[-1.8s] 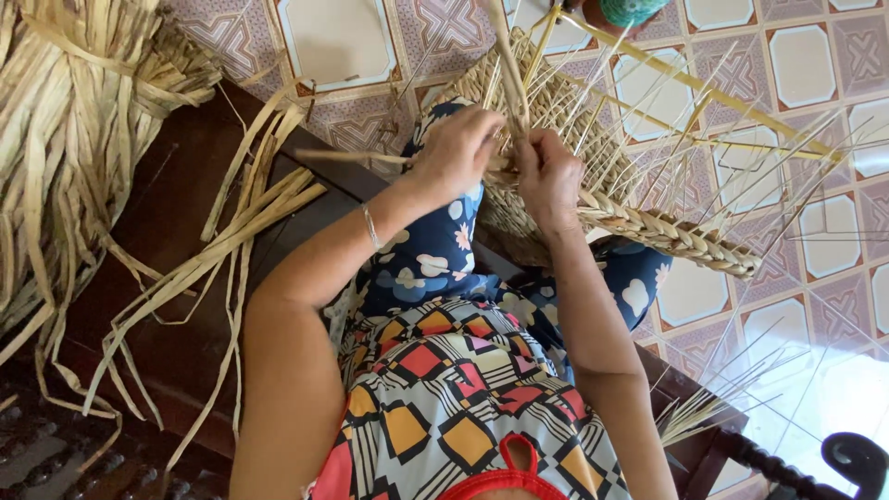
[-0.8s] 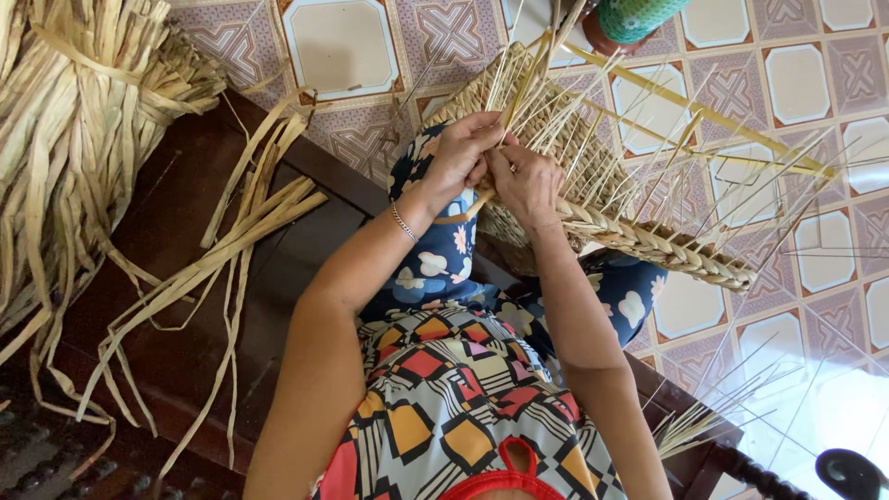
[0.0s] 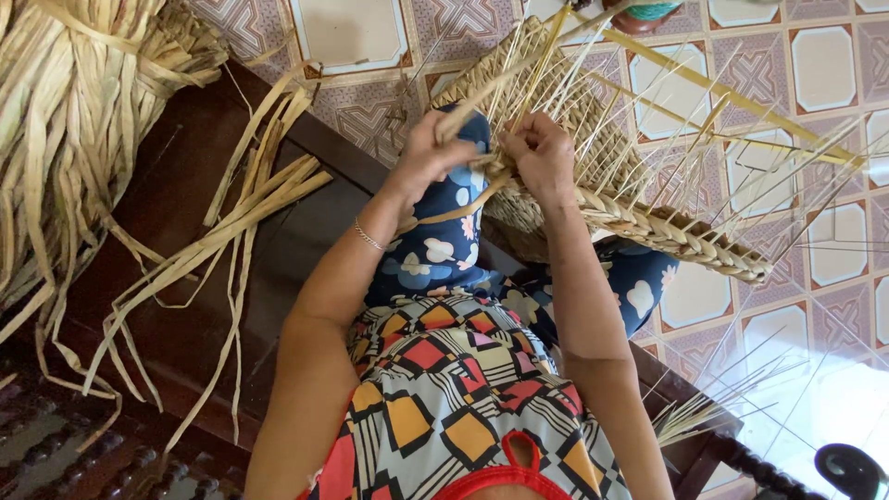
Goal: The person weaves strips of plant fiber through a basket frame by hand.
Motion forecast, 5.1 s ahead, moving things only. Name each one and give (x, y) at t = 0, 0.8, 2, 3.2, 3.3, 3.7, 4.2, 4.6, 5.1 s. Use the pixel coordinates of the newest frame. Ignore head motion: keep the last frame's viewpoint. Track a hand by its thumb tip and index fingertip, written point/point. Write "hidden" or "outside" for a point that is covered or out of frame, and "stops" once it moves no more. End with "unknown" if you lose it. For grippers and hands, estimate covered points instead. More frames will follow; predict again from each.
woven basket with yellow frame: (618, 158) (619, 157) (626, 158) (634, 158) (636, 162) (621, 179) (615, 178) (623, 180) (628, 182)
long dried fiber strip: (479, 97) (431, 144) (366, 207) (388, 244) (368, 228) (401, 200) (384, 180) (420, 198) (637, 129)
short dried fiber strip: (451, 214) (451, 212) (394, 138) (538, 170) (532, 173) (505, 233) (522, 235) (520, 248) (533, 247)
left hand: (473, 145)/(464, 131) (369, 109)/(389, 116) (484, 144)/(492, 138) (509, 142)/(507, 113) (510, 135)/(516, 112) (489, 161)/(494, 139) (495, 151)/(493, 143) (502, 175)/(508, 165) (505, 168)/(499, 165)
right hand: (505, 135)/(511, 128) (503, 134)/(516, 118) (520, 135)/(524, 139) (552, 180)/(547, 185) (534, 195)/(538, 191) (517, 202)/(507, 181) (506, 168)/(503, 152) (501, 181)/(500, 172) (535, 163)/(540, 157)

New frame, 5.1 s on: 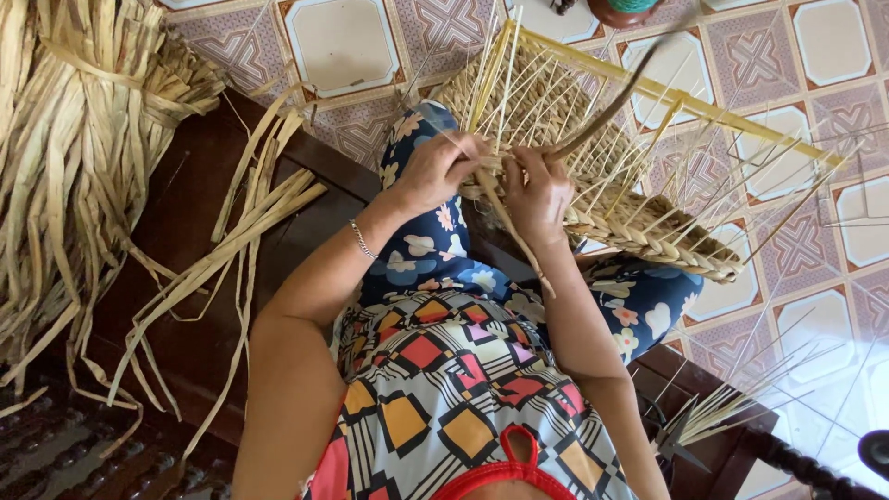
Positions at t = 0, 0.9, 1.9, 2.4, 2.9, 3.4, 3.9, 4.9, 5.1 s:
woven basket with yellow frame: (604, 164) (603, 165) (604, 164) (595, 158) (609, 152) (590, 159) (571, 168) (531, 163) (531, 163)
long dried fiber strip: (608, 111) (638, 264) (642, 273) (594, 248) (701, 243) (653, 253) (498, 276) (409, 255) (409, 255)
short dried fiber strip: (517, 236) (511, 223) (453, 221) (524, 212) (545, 210) (504, 205) (504, 215) (501, 207) (501, 207)
long dried fiber strip: (233, 243) (233, 243) (233, 243) (233, 243) (233, 243) (233, 243) (233, 243) (231, 235) (330, 247)
left hand: (482, 161)/(476, 158) (499, 164)/(499, 162) (487, 178)/(486, 174) (505, 143)/(496, 144) (507, 136)/(506, 132) (475, 127)/(475, 120) (470, 133)/(472, 133) (350, 188)/(338, 178) (428, 226)/(412, 215)
right hand: (513, 155)/(517, 148) (512, 254)/(520, 229) (535, 180)/(567, 201) (546, 206)/(560, 227) (726, 237)/(742, 236) (682, 251)/(717, 259) (655, 273)/(694, 278) (616, 278)/(616, 268) (461, 262)/(457, 228)

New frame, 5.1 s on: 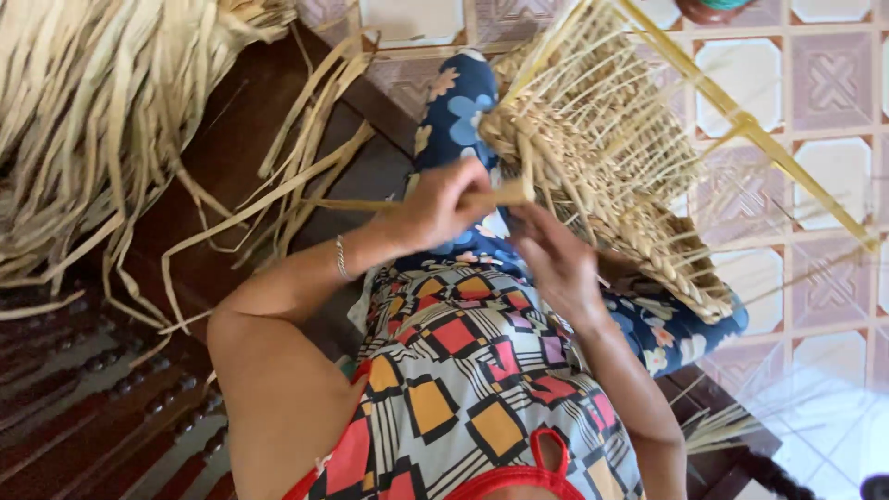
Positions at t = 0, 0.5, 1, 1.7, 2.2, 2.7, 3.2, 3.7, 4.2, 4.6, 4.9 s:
woven basket with yellow frame: (625, 160) (649, 154) (656, 153) (649, 159) (655, 158) (655, 156) (652, 152) (650, 154) (660, 149) stops
long dried fiber strip: (549, 208) (549, 208) (575, 201) (555, 204) (614, 203) (595, 241) (613, 223) (617, 204) (786, 194) (746, 226) (745, 244)
short dried fiber strip: (572, 199) (572, 199) (572, 199) (555, 190) (568, 171) (559, 214) (572, 188) (582, 184) (622, 197) stops
long dried fiber strip: (403, 206) (662, 304) (645, 244) (625, 242) (643, 263) (674, 216) (668, 236) (649, 260) (613, 279) (579, 257) (589, 252)
left hand: (495, 201)/(481, 187) (549, 122)/(550, 107) (532, 149)/(533, 145) (544, 124)/(549, 116) (555, 136)/(555, 150) (556, 181)/(544, 160) (559, 157)/(557, 144) (568, 142)/(585, 124) (555, 163)/(577, 165) (572, 188)/(555, 171) (565, 173)/(561, 163)
right hand: (522, 243)/(523, 209) outside (585, 179)/(598, 185) (550, 165)/(565, 164) (573, 192)/(578, 197) (592, 152)/(605, 171) (582, 172)/(598, 191) (585, 188)/(601, 214) (624, 181)/(636, 189) (625, 188)/(637, 200) (596, 182)/(613, 183)

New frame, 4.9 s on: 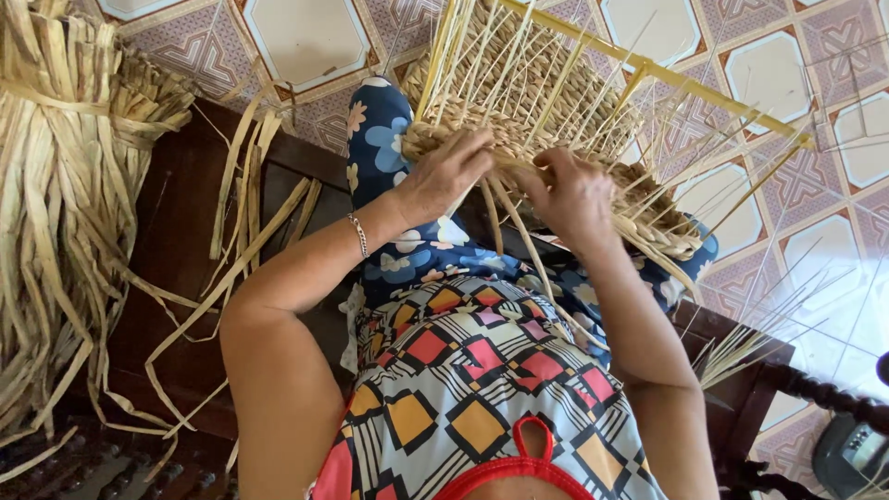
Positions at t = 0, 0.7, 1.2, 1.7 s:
long dried fiber strip: (625, 233) (621, 247) (618, 264) (572, 271)
long dried fiber strip: (528, 247) (571, 295) (631, 281) hidden
left hand: (488, 172)/(480, 165) (496, 132)/(516, 128) (504, 173)/(521, 167) (527, 190)/(514, 172)
right hand: (521, 171)/(539, 166) (537, 181)/(552, 181) (528, 181)/(537, 185) (538, 165)/(548, 179)

